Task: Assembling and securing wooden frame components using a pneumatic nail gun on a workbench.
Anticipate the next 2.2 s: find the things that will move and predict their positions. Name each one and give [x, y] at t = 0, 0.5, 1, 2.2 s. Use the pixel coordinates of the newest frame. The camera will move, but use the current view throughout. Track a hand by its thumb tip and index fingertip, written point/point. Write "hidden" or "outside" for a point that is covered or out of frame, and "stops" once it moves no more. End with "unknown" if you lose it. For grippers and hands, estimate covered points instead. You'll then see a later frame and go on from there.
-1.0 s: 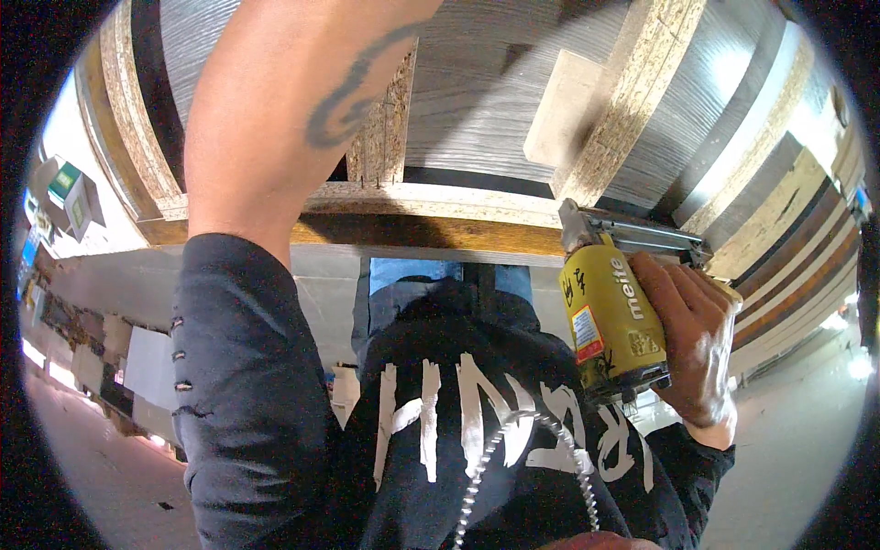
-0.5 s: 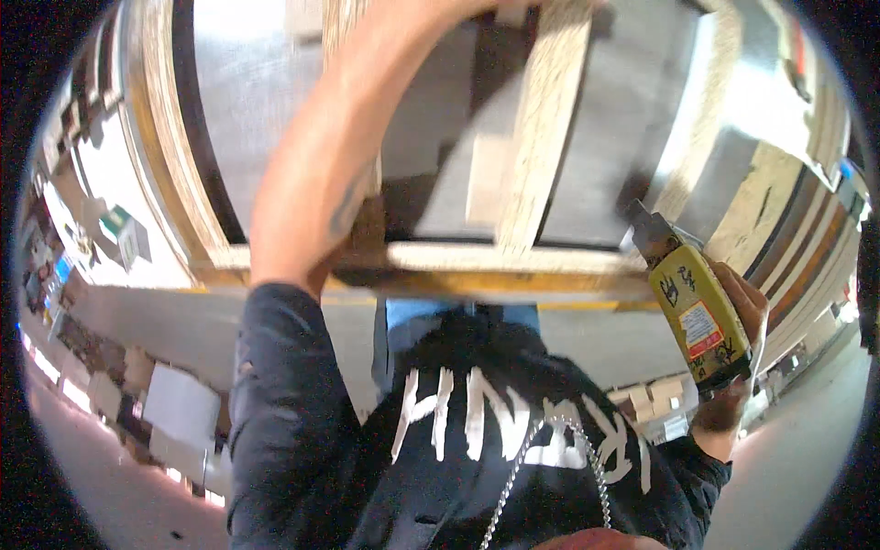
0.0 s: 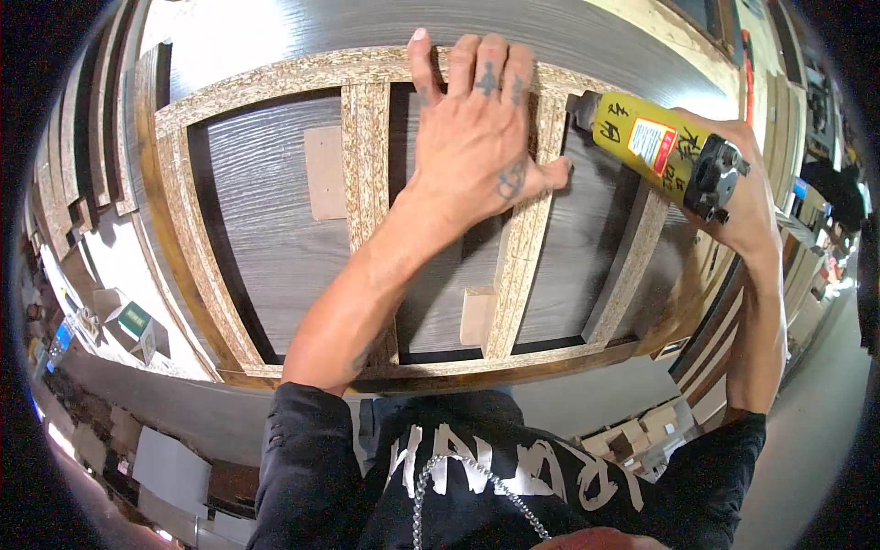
yellow pneumatic nail gun: [656, 147] [650, 139] [648, 138] [718, 203]
right hand: [676, 187]/[675, 116] [661, 175]/[659, 132] [670, 183]/[656, 107] [707, 265]/[731, 201]

